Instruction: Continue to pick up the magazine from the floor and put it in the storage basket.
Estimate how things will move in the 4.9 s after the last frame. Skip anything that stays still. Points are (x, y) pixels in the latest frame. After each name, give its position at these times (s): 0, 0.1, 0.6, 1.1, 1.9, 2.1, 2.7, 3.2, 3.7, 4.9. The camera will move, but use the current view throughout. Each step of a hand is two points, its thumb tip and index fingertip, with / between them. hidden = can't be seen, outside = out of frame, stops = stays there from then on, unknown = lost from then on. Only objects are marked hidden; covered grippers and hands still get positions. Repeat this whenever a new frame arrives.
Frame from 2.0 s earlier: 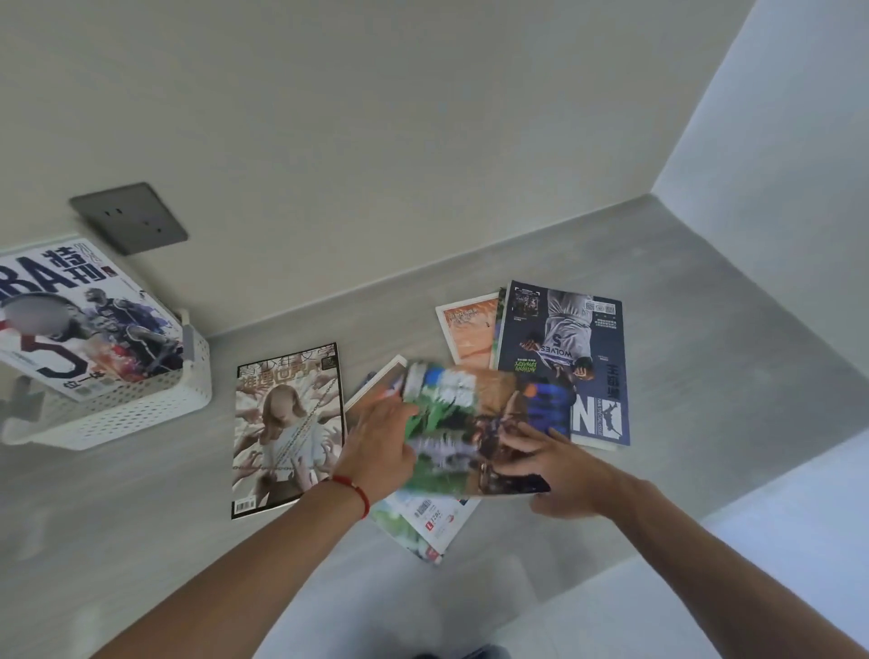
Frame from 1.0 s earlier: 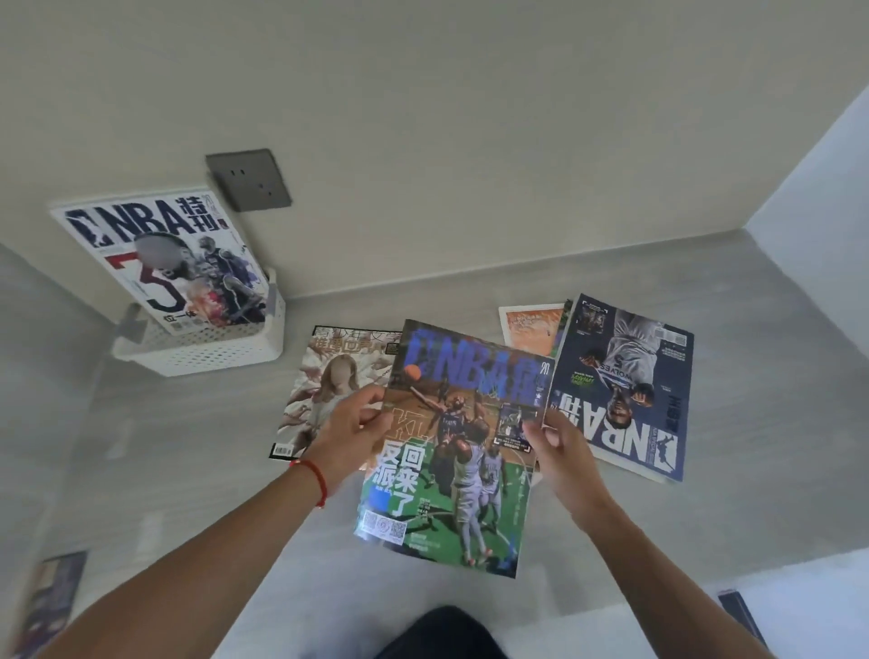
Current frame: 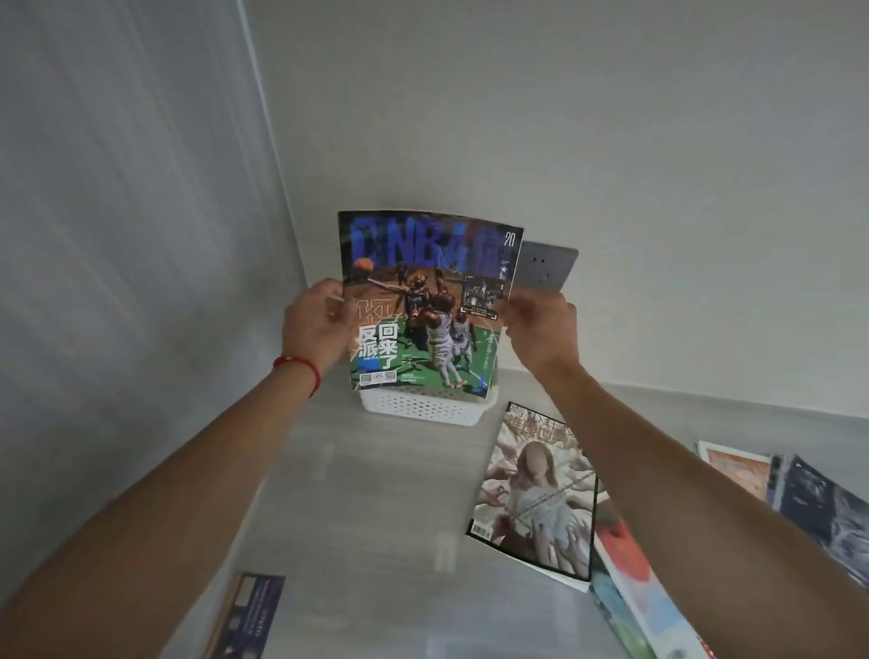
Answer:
NBA magazine with green court cover: (426, 304) (424, 295) (431, 314) (437, 322) (405, 313) stops
navy NBA magazine: (828, 514) (828, 514) (828, 514) (828, 514) (828, 514) (847, 571) (767, 594) outside outside (433, 302)
left hand: (354, 301)/(355, 304) (351, 296)/(352, 299) (365, 316)/(373, 309) (378, 334)/(389, 328) (559, 525)/(577, 485) (640, 557)/(657, 513) (726, 594)/(741, 572) (733, 599)/(722, 562) (740, 595)/(752, 586) (360, 310)/(365, 306)
right hand: (501, 301)/(498, 311) (496, 292)/(492, 299) (498, 307)/(491, 319) (494, 347)/(483, 322) (730, 562)/(755, 544) (756, 580)/(823, 574) outside outside outside (513, 303)/(507, 313)

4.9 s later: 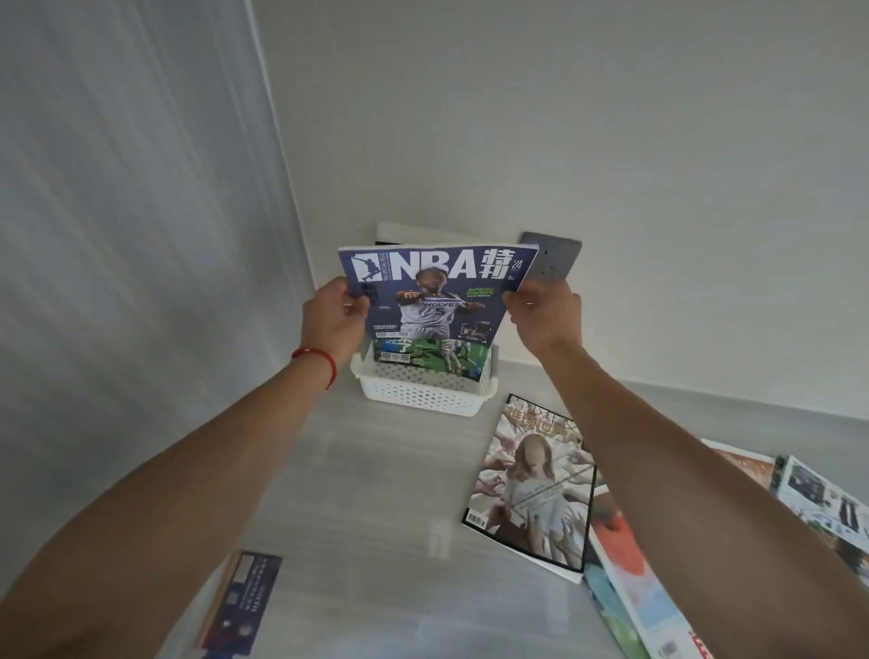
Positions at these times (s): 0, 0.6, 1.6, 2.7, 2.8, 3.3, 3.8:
navy NBA magazine: (434, 292) (436, 314) (418, 300) stops
white NBA magazine with blue title: hidden hidden outside outside outside (680, 596) (515, 436)
left hand: (360, 297)/(365, 294) (390, 316)/(394, 304) (661, 540)/(671, 527) (706, 607)/(690, 551) (714, 604)/(686, 574) (638, 556)/(650, 544) (454, 437)/(457, 421)
right hand: (513, 294)/(506, 304) (503, 322)/(493, 325) (773, 586)/(837, 590) outside outside (786, 611)/(811, 592) (597, 451)/(595, 435)

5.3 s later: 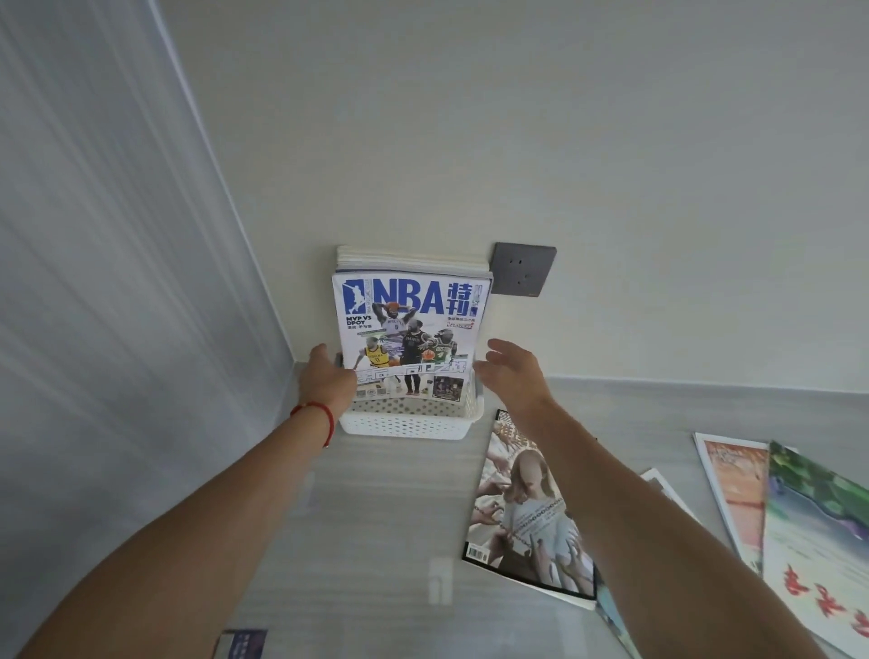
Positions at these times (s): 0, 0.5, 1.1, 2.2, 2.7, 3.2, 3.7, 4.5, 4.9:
white and green magazine with red calligraphy: (821, 543) (821, 543) (824, 549) (720, 624) (722, 656) (534, 479) (418, 313) (412, 336) (396, 328)
left hand: (347, 369)/(342, 357) (565, 509)/(565, 467) (674, 631)/(682, 593) (696, 555)/(694, 525) (708, 600)/(709, 573) (478, 459)/(489, 451) (331, 330)/(340, 330) (353, 363)/(353, 348) (481, 489)/(485, 451)
right hand: (473, 368)/(486, 350) (730, 550)/(745, 535) (746, 585)/(802, 566) outside outside/(808, 622) (627, 485)/(624, 482) (507, 333)/(501, 346) (491, 376)/(480, 362) (617, 529)/(624, 506)

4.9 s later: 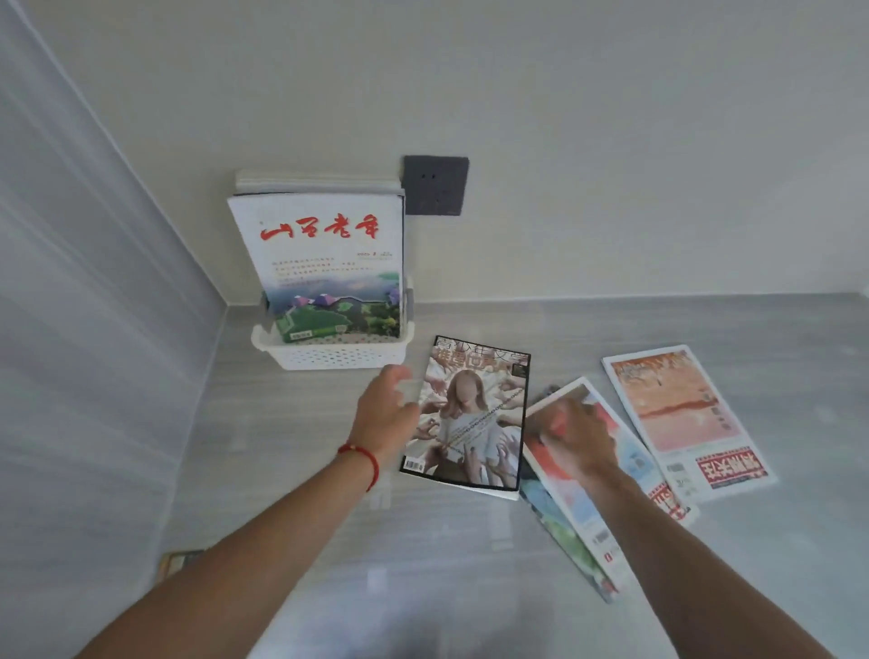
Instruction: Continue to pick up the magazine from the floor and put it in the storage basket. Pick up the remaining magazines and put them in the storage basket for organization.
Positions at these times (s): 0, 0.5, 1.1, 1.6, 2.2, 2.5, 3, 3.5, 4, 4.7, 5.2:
Special Focus magazine with red and blue cover: (597, 482) (586, 492) (612, 561) (559, 509) (404, 344) (330, 251) (335, 288) (330, 281) (301, 272) stops
magazine with pink title and woman in blue: (563, 533) (563, 533) (563, 533) (563, 533) (563, 533) (563, 533) (563, 533) (563, 533) (585, 493) (598, 563) (574, 463)
left hand: (407, 405)/(411, 371) (489, 494)/(506, 473) (595, 519)/(593, 484) (549, 483)/(561, 471) (339, 365)/(342, 354) (245, 273)/(245, 259) (259, 294)/(257, 288) (277, 335)/(275, 314) (484, 481)/(505, 457) (574, 495)/(584, 476) (547, 422)/(557, 402)
right hand: (540, 430)/(549, 411) (563, 546)/(572, 477) (669, 628)/(638, 572) (665, 537)/(670, 505) (463, 355)/(461, 349) (385, 255)/(400, 269) (387, 289)/(370, 296) (449, 342)/(446, 294) (567, 521)/(603, 443) (640, 590)/(635, 494) (662, 474)/(685, 443)

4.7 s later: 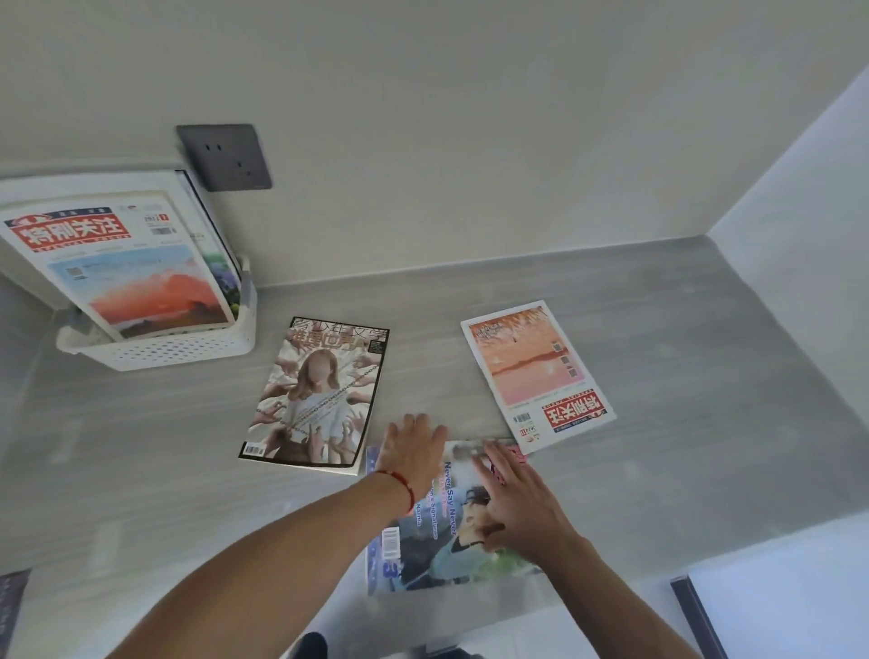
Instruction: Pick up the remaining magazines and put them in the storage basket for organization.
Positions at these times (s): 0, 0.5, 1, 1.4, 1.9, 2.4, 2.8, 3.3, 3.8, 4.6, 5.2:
magazine with pink title and woman in blue: (451, 516) (408, 425) (171, 266) (120, 257) (146, 272) (129, 268) stops
Special Focus magazine with peach cover: (536, 374) (536, 374) (536, 374) (536, 374) (536, 374) (536, 374) (506, 379) (505, 483) (455, 468) (73, 232) (132, 276)
left hand: (422, 457)/(434, 436) (362, 388)/(375, 368) (69, 300)/(77, 309) (21, 287)/(38, 307) (80, 298)/(71, 284) (206, 373)/(215, 343) (386, 423)/(402, 394) (476, 469)/(466, 413) (409, 443)/(422, 421) outside (48, 292)/(52, 278)
right hand: (479, 535)/(476, 447) (479, 424)/(505, 392) (230, 259)/(227, 259) (163, 230)/(160, 241) (187, 304)/(165, 255) (399, 370)/(404, 349) (515, 443)/(499, 409) (532, 487)/(539, 464) (494, 433)/(506, 428) (154, 218)/(168, 247) (188, 321)/(178, 276)

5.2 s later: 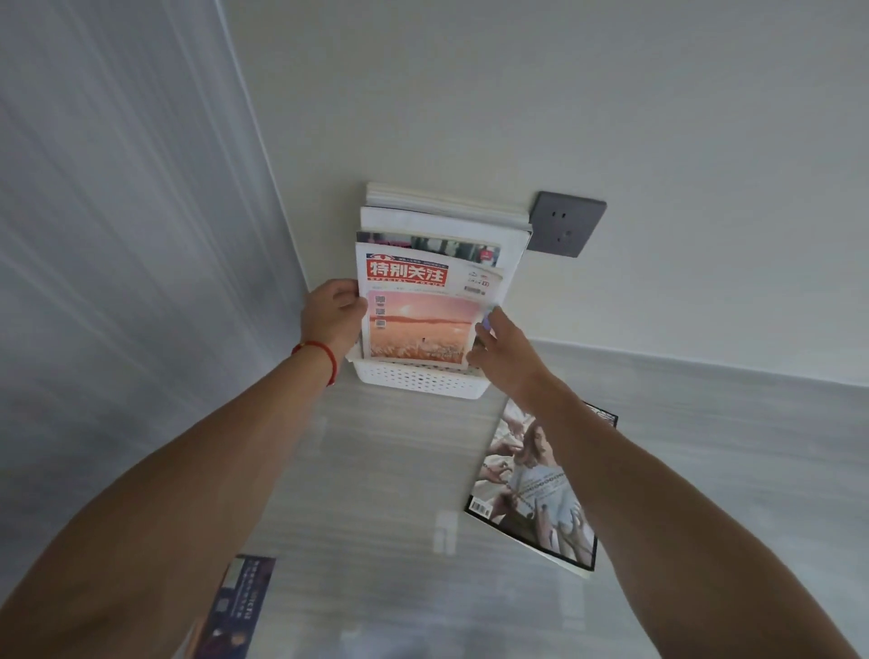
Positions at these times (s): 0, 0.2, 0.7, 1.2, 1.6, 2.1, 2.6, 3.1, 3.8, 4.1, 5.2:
black-bordered magazine with girl and hands cover: (538, 482) (538, 482) (543, 504) (528, 484) (443, 299) (415, 306) (421, 310) (422, 310) (398, 412) (372, 500) (217, 643)
white perforated storage basket: (421, 378) (421, 378) (421, 378) (421, 378) (421, 378) (421, 378) (421, 378) (423, 378) (419, 481) (415, 561) outside
left hand: (362, 306)/(364, 292) (351, 327)/(352, 311) (501, 528)/(485, 490) (476, 494)/(488, 481) (370, 319)/(372, 317) (362, 307)/(356, 311) (392, 309)/(360, 279) (403, 322)/(380, 296) (383, 435)/(335, 404) (365, 558)/(303, 536) outside
right hand: (471, 367)/(468, 319) (549, 372)/(539, 340) (553, 565)/(566, 502) (573, 506)/(579, 481) (514, 323)/(522, 332) (483, 314)/(470, 321) (459, 340)/(499, 310) (457, 319)/(484, 304) (441, 407)/(456, 374) (412, 475)/(416, 425) (265, 535)/(267, 480)

